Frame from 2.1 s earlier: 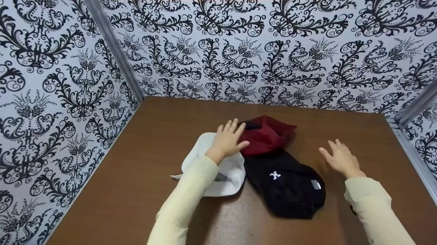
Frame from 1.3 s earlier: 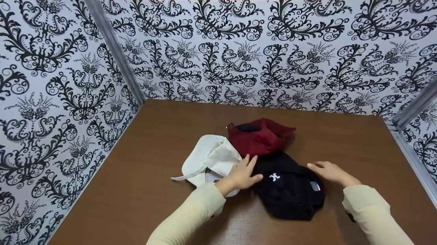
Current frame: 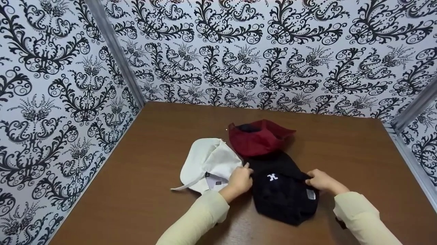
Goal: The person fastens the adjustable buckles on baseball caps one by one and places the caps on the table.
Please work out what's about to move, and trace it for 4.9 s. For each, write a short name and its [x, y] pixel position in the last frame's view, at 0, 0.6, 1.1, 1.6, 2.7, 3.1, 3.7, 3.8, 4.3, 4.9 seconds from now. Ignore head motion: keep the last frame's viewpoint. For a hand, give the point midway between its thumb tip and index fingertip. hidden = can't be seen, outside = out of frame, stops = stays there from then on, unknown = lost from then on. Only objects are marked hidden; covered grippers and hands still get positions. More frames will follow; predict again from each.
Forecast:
black baseball cap: [281, 189] [275, 183] [274, 183] [274, 183] [274, 183] [274, 183] [272, 179] [272, 179] [271, 181] [275, 182]
left hand: [252, 177] [249, 174] [264, 190] unknown
right hand: [307, 182] [300, 179] [289, 180] [289, 206] [294, 198] [293, 190] [293, 193] [292, 196] [305, 199] [304, 189]

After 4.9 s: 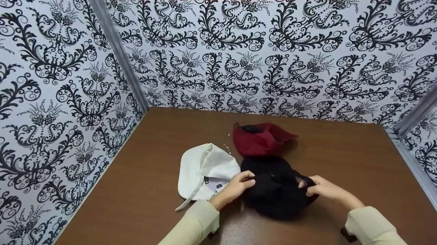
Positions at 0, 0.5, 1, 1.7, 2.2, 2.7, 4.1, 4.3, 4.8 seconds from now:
left hand: [257, 184] [265, 187] [270, 186] [271, 190] [272, 190] [271, 190] [266, 185] [270, 190] [269, 192]
right hand: [306, 194] [302, 188] [299, 179] [295, 179] [291, 183] [287, 186] [292, 192] [293, 194] [290, 192]

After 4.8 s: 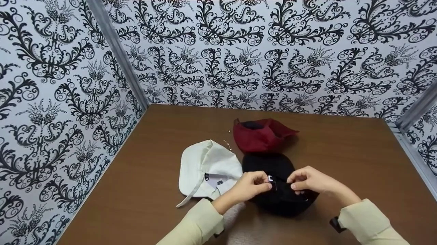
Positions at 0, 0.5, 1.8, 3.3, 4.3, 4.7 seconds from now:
left hand: [270, 188] [267, 186] [264, 181] [283, 191] stops
right hand: [291, 188] [285, 184] [286, 193] [283, 180] [288, 185] [288, 188]

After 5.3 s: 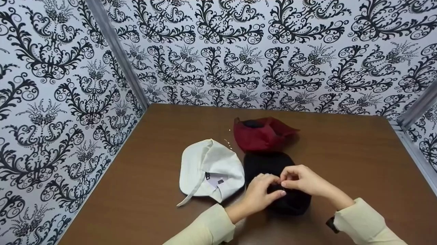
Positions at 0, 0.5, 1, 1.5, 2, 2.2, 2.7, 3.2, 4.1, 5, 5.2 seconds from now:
left hand: [285, 189] [282, 190] [274, 187] [278, 188] [276, 187] [275, 187] [268, 189] [264, 188] [257, 185] [253, 192] [251, 191]
right hand: [283, 185] [284, 186] [284, 186] [283, 186] [278, 191] [278, 190] [280, 189] [281, 189] [280, 190] [307, 197] [310, 197]

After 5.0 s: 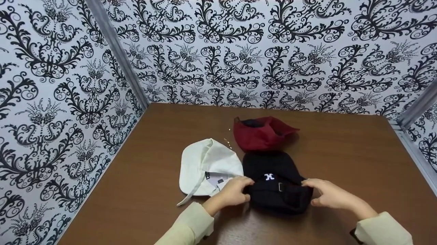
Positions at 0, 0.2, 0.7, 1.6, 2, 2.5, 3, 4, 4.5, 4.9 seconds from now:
black baseball cap: [276, 184] [276, 183] [279, 185] [275, 165] [272, 163] [271, 163] [273, 171] [278, 198] [276, 202] [278, 205]
left hand: [253, 191] [251, 191] [251, 181] [245, 159] [246, 156] [252, 159] [255, 161] [253, 172] [256, 176] [259, 176]
right hand: [307, 197] [310, 197] [317, 186] [313, 160] [299, 157] [294, 163] [293, 169] [302, 184] [292, 179] [289, 178]

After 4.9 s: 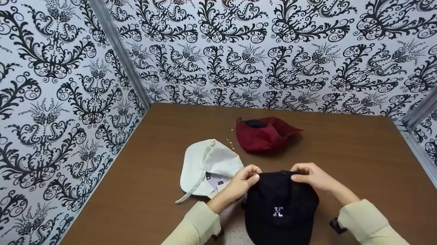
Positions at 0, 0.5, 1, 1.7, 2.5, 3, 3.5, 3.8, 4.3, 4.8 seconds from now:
black baseball cap: [281, 207] [281, 205] [276, 203] [273, 203] [272, 204] [273, 204] [275, 204] [275, 204] [275, 204] [279, 203]
left hand: [261, 178] [257, 185] [252, 181] [250, 175] [253, 174] [252, 173] [256, 177] [253, 176] [248, 188] [252, 188]
right hand: [292, 180] [294, 175] [299, 170] [300, 174] [280, 184] [279, 171] [285, 167] [291, 163] [303, 182] [305, 186]

